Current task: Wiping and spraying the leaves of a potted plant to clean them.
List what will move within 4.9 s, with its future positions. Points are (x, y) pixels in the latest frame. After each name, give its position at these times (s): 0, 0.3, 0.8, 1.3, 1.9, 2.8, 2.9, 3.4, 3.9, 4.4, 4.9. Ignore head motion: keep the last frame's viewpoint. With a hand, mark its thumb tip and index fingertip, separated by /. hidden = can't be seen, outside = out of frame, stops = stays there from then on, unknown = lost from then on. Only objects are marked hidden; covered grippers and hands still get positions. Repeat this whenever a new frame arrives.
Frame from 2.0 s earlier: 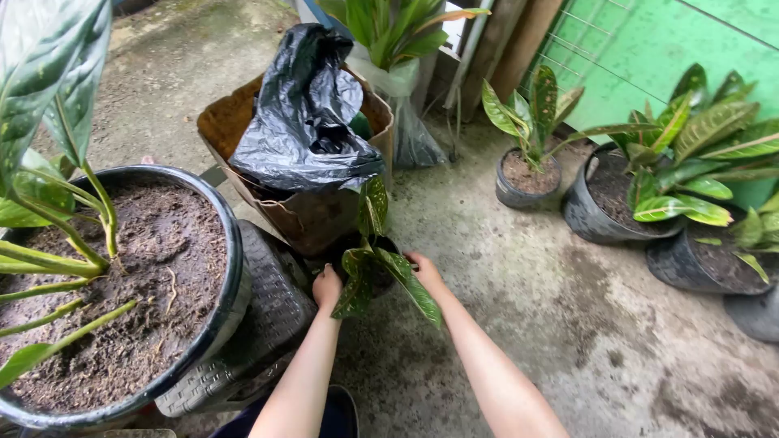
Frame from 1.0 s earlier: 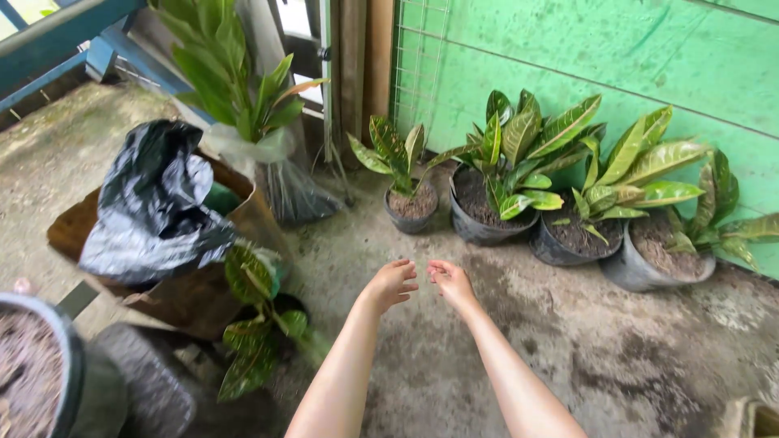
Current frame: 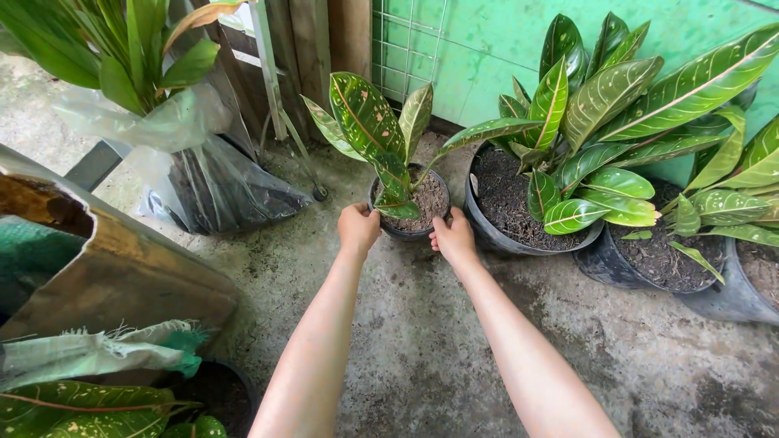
small potted plant with speckled leaves: (408, 186) (407, 196) (440, 232) (505, 378) outside outside outside outside stops
left hand: (377, 209)/(373, 206) (375, 227)/(368, 227) (401, 269)/(392, 270) (462, 426)/(453, 411) outside outside outside outside outside outside outside
right hand: (435, 218)/(436, 212) (437, 234)/(437, 227) (482, 284)/(479, 280) outside outside outside outside outside outside outside outside

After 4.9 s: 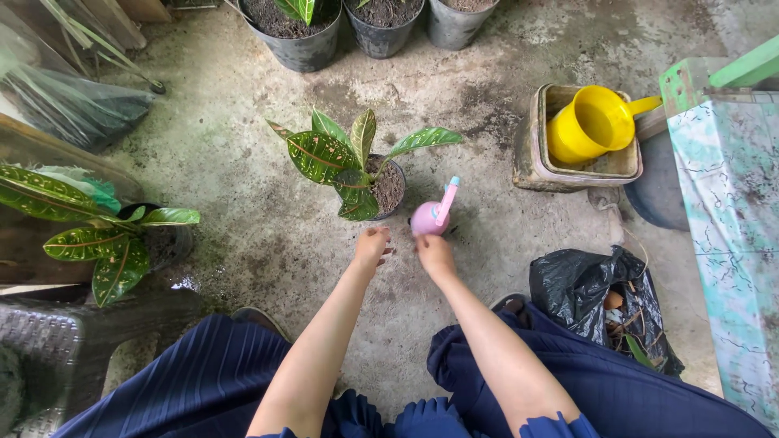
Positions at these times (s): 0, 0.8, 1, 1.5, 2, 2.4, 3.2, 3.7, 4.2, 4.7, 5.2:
pink spray bottle: (432, 215) (429, 212) (433, 214) (437, 262) (429, 269) (417, 282) (406, 295) (415, 292) (421, 289) (408, 300) (419, 295)
left hand: (384, 228)/(382, 233) (397, 208)/(401, 203) (381, 219)/(385, 214) (321, 207)/(331, 209) (328, 222)/(332, 214) (319, 229)/(322, 216) stops
right hand: (419, 233)/(420, 238) (422, 200)/(441, 178) (429, 198)/(444, 171) (414, 220)/(402, 211) (399, 226)/(389, 222) (383, 242)/(378, 235) (364, 261)/(365, 262) (378, 255)/(375, 253) (388, 250)/(391, 252) (367, 262)/(364, 261) (384, 255)/(384, 260)

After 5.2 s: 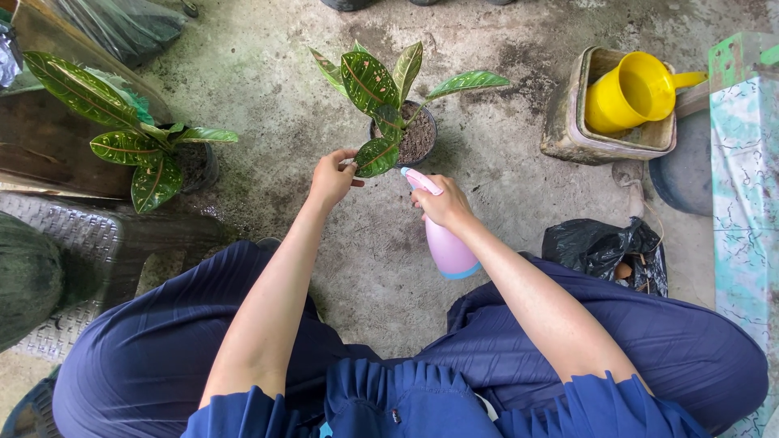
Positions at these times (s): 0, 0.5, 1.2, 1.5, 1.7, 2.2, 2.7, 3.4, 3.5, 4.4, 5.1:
pink spray bottle: (447, 235) (445, 225) (485, 173) (491, 174) stops
blue cloth: hidden hidden outside outside outside outside outside (742, 96) (687, 83) (466, 96) (456, 113)
left hand: (354, 165)/(357, 153) (367, 156)/(377, 158) (390, 171)/(418, 168) (465, 147)/(476, 153) (556, 112)/(556, 114) outside outside (746, 85)/(722, 74) (693, 63)/(666, 63) (454, 76)/(449, 78) (446, 109)/(441, 89)
right hand: (416, 192)/(415, 199) (421, 186)/(416, 178) (483, 173)/(512, 141) (516, 146)/(550, 124) (622, 128)/(654, 109) outside outside outside (742, 54)/(742, 67) (498, 61)/(500, 53) (464, 116)/(474, 105)

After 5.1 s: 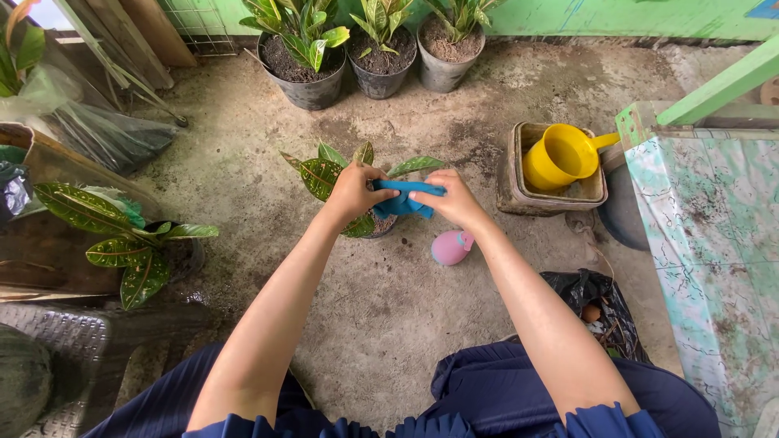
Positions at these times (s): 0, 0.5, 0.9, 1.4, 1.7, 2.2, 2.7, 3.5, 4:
blue cloth: (405, 198) (413, 172) (416, 196) (384, 224) (372, 235) (355, 241) (348, 222) (356, 219) (342, 220)
left hand: (394, 197)/(389, 181) (403, 179)/(390, 180) (352, 175)/(357, 188) (323, 208)/(330, 213) (332, 221)/(341, 210) (334, 219)/(350, 219) (316, 215)/(348, 211) (299, 216)/(351, 212) (296, 216)/(349, 209)
right hand: (413, 199)/(421, 189) (428, 167)/(415, 162) (430, 182)/(424, 164) (382, 216)/(388, 206) (361, 219)/(370, 216) (352, 243)/(345, 225) (354, 231)/(345, 216) (362, 223)/(357, 212) (353, 228)/(342, 215)

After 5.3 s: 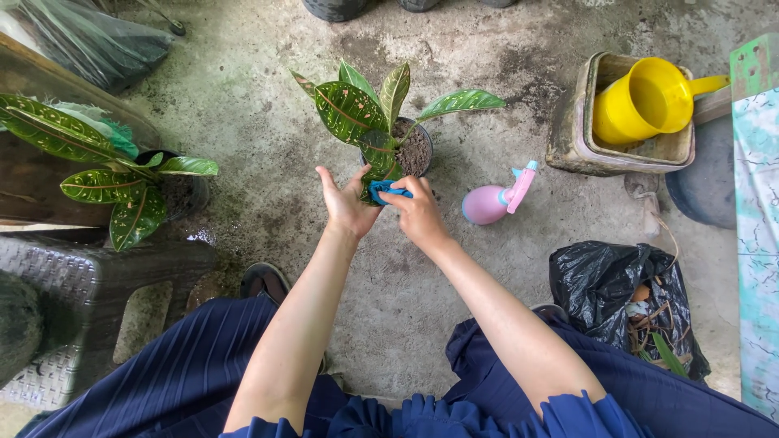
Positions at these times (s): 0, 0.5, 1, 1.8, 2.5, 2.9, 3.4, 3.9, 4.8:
blue cloth: (386, 191) (387, 180) (380, 176) (374, 173) (368, 179) (366, 184) (368, 195) (315, 197) (383, 195)
left hand: (313, 166)/(374, 162) (321, 170)/(383, 164) (327, 172)/(382, 168) (329, 164)/(384, 160) (327, 166)/(383, 163) (319, 169)/(371, 159) (300, 157)/(344, 151) (285, 175)/(324, 173) (387, 182)/(385, 181)
right hand: (401, 204)/(379, 195) (403, 194)/(382, 177) (394, 183)/(382, 176) (392, 185)/(375, 174) (385, 194)/(371, 180) (379, 199)/(365, 186) (368, 195)/(359, 178) (318, 194)/(329, 183) (387, 166)/(389, 152)

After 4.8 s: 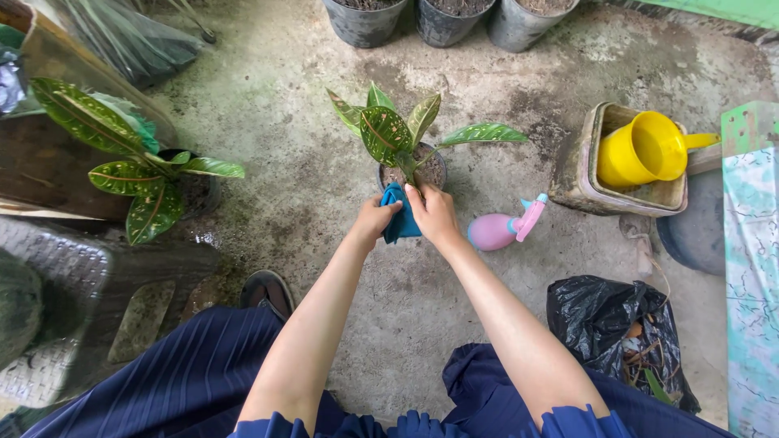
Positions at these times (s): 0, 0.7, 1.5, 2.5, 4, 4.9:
pink spray bottle: (500, 229) (500, 229) (500, 229) (500, 229) (500, 229) (516, 213)
blue cloth: (398, 214) (395, 201) (391, 186) (394, 205) (388, 264) (481, 231)
left hand: (401, 202)/(398, 201) (403, 191)/(410, 189) (391, 184)/(406, 184) (387, 185)/(405, 188) (384, 229)/(396, 240) (493, 218)/(493, 201)
right hand: (409, 187)/(410, 174) (412, 193)/(416, 184) (401, 180)/(414, 169) (402, 180)/(410, 163) (416, 181)/(420, 171) (500, 225)/(546, 186)

